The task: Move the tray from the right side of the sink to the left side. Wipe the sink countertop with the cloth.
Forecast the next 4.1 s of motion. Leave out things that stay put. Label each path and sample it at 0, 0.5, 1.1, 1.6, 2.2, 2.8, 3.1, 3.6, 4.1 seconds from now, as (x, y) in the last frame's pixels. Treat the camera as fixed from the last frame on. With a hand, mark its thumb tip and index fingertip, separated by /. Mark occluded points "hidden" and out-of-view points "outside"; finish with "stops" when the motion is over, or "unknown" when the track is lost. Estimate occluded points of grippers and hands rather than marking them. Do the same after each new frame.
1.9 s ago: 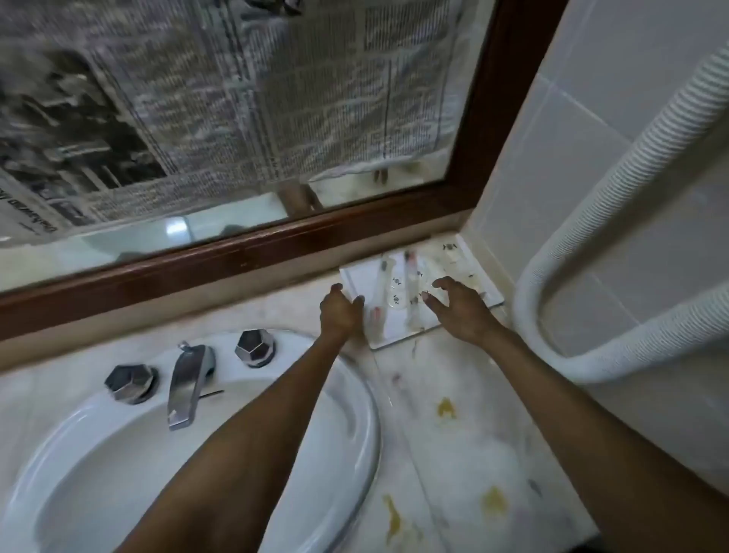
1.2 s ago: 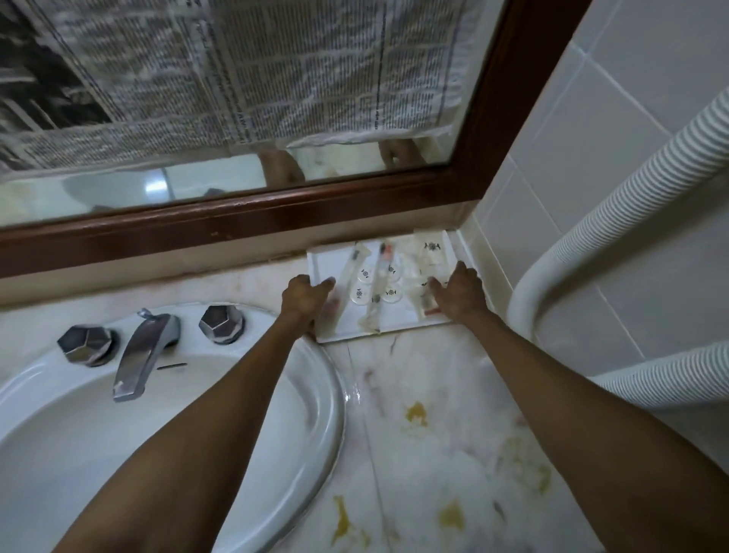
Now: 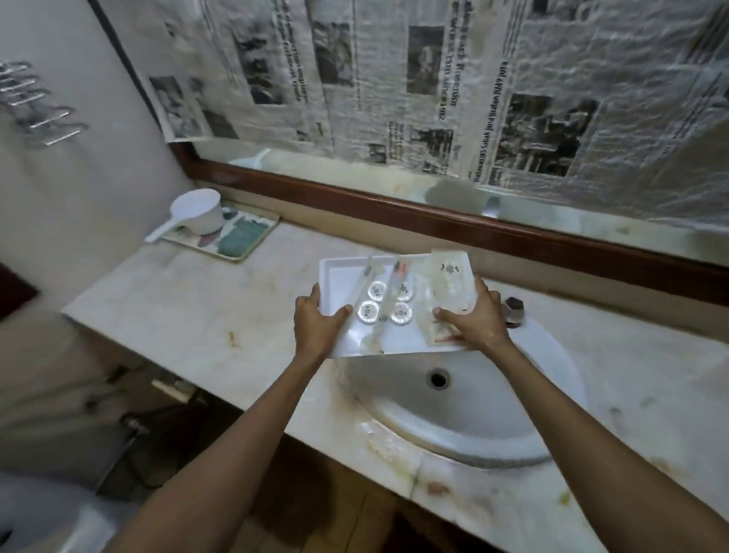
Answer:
white tray with packaged toiletries: (396, 303) (223, 305) (146, 296) (126, 295) (122, 294) (125, 285) stops
left hand: (351, 308)/(332, 297) (174, 316)/(152, 310) (101, 309)/(84, 306) (88, 309)/(76, 307) (102, 331)/(76, 318) (114, 321)/(75, 321) (104, 314)/(72, 310) (204, 242)/(200, 238) (247, 238)/(232, 232)
right hand: (432, 314)/(461, 285) (256, 304)/(288, 277) (172, 290)/(197, 273) (142, 283)/(174, 280) (160, 299)/(177, 275) (158, 281)/(178, 270) (159, 270)/(174, 256) (251, 240)/(259, 235) (269, 237)/(286, 229)

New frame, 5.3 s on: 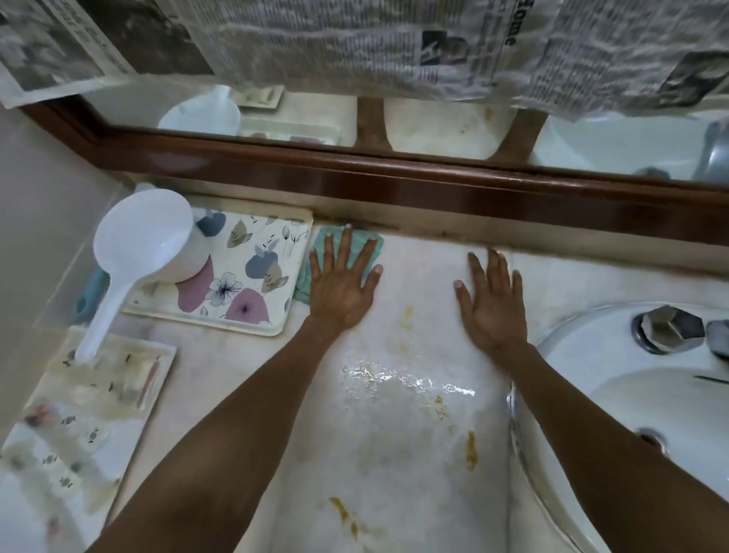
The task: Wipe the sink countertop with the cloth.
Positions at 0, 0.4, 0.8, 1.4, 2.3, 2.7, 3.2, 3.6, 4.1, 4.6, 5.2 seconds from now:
green cleaning cloth: (338, 262) (342, 261) (363, 274) (407, 276) (443, 392) (422, 375) (338, 373) (328, 365) (374, 373) (389, 451) (291, 507)
left hand: (374, 267)/(366, 237) (366, 255)/(360, 230) (386, 287)/(391, 258) (435, 279)/(433, 249) (464, 427)/(487, 399) (448, 399)/(458, 363) (365, 394)/(371, 357) (360, 370)/(354, 334) (407, 382)/(405, 345) (419, 476)/(428, 433) (323, 514)/(321, 466)
right hand: (462, 283)/(476, 257) (464, 283)/(477, 257) (473, 287)/(477, 262) (551, 309)/(558, 294) (552, 326)/(563, 309) (505, 317)/(516, 297) (432, 323)/(448, 298) (422, 337)/(434, 305) (545, 401)/(553, 363) (553, 458)/(566, 413) (458, 455)/(468, 416)

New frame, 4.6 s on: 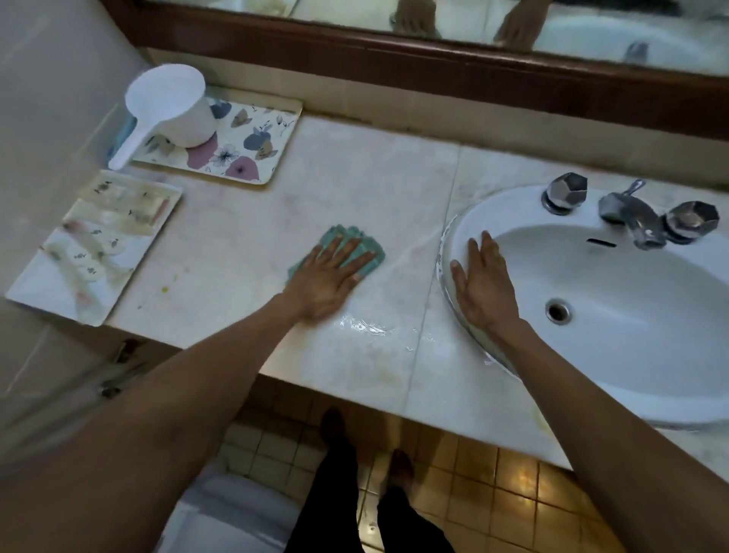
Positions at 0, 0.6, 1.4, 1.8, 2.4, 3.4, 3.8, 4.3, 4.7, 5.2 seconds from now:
green cleaning cloth: (338, 257) (260, 287) (160, 295) (192, 240) (227, 216) (272, 298) (386, 365) (428, 350) (433, 370) (579, 451)
left hand: (358, 274)/(370, 250) (284, 294)/(287, 266) (187, 298)/(184, 271) (217, 244)/(218, 221) (251, 218)/(247, 198) (297, 300)/(293, 273) (410, 386)/(420, 352) (460, 350)/(442, 317) (458, 387)/(463, 351) (624, 450)/(580, 414)
right hand: (458, 263)/(476, 240) (390, 262)/(403, 243) (282, 249)/(293, 226) (282, 236)/(287, 216) (331, 216)/(343, 198) (403, 279)/(404, 259) (469, 315)/(461, 285) (544, 368)/(536, 355) (626, 389)/(637, 411) outside

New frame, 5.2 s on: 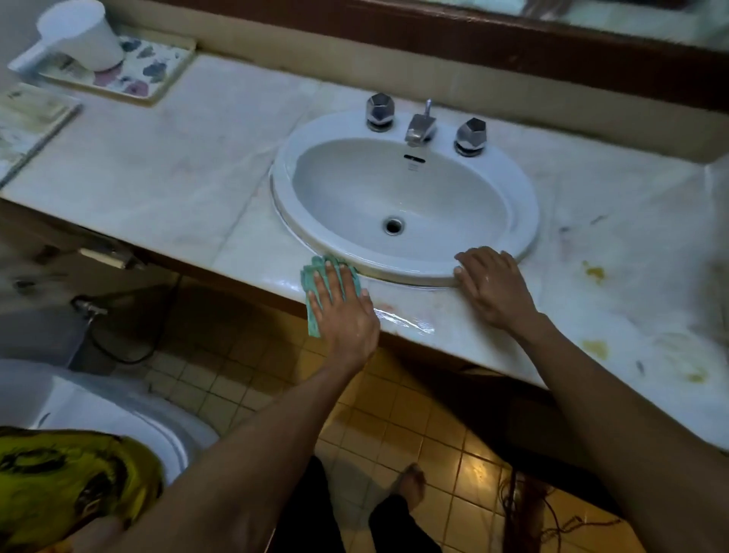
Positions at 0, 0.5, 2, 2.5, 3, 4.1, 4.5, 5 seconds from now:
green cleaning cloth: (330, 293) (427, 315) (574, 346) (645, 343) (688, 352) (689, 314) (700, 346) (663, 338)
left hand: (363, 292)/(340, 268) (444, 338)/(454, 307) (580, 376)/(614, 356) (664, 376)/(684, 349) (713, 386)/(728, 364) (713, 344)/outside (709, 377)/outside (678, 370)/(702, 354)
right hand: (463, 271)/(463, 263) (540, 290)/(544, 269) (687, 412)/outside (688, 417)/outside (699, 433)/(727, 419) (715, 437)/outside (721, 430)/outside (721, 411)/outside

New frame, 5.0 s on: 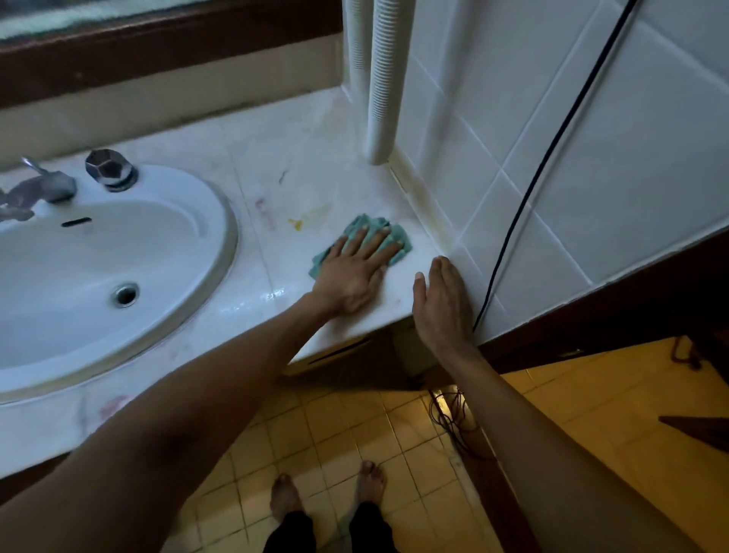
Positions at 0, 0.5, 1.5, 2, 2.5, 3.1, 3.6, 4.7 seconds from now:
green cleaning cloth: (362, 247) (291, 209) (274, 172) (191, 136) (257, 119) (284, 113) (278, 155) (53, 427)
left hand: (383, 266)/(396, 240) (318, 211)/(312, 186) (293, 184)/(305, 166) (216, 131)/(205, 116) (279, 122)/(282, 105) (300, 126)/(316, 113) (298, 165)/(303, 145) (86, 434)/(88, 391)
right hand: (420, 277)/(439, 261) (396, 252)/(415, 234) (354, 212)/(376, 196) (322, 173)/(344, 156) (320, 156)/(343, 139) (328, 154)/(344, 139) (338, 178)/(351, 161) (119, 329)/(126, 310)

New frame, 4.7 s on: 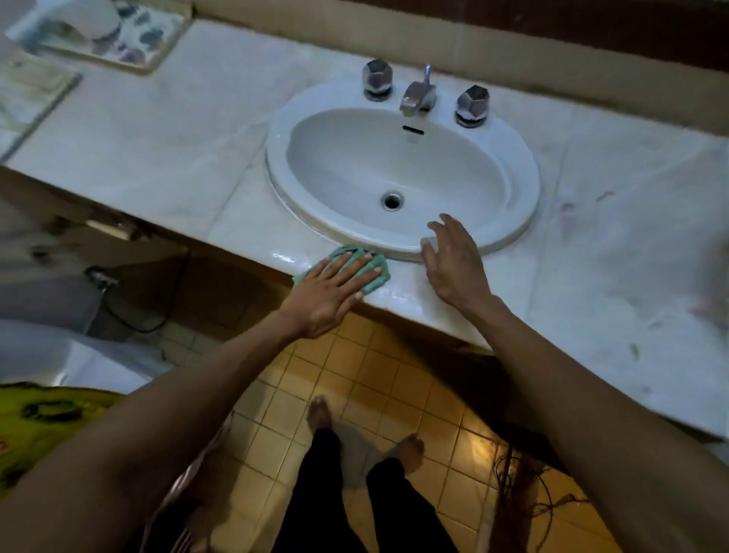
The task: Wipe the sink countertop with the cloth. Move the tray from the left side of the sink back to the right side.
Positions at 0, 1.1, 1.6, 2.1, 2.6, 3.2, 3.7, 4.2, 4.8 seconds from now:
white tray with packaged toiletries: (25, 100) (25, 100) (25, 100) (25, 100) (25, 100) (25, 100) (8, 109) (28, 118) (150, 86)
green cleaning cloth: (345, 273) (209, 201) (198, 169) (200, 90) (209, 63) (201, 60) stops
left hand: (361, 293)/(375, 265) (218, 213)/(227, 187) (207, 175)/(215, 154) (209, 87)/(212, 71) (214, 60)/(220, 51) outside outside outside (87, 81)/(77, 75)
right hand: (428, 242)/(431, 228) (264, 178)/(285, 165) (251, 137)/(270, 115) (245, 81)/(264, 67) (238, 71)/(252, 60) (64, 49)/(82, 59) (29, 67)/(64, 67) (56, 78)/(79, 83) (171, 56)/(216, 52)

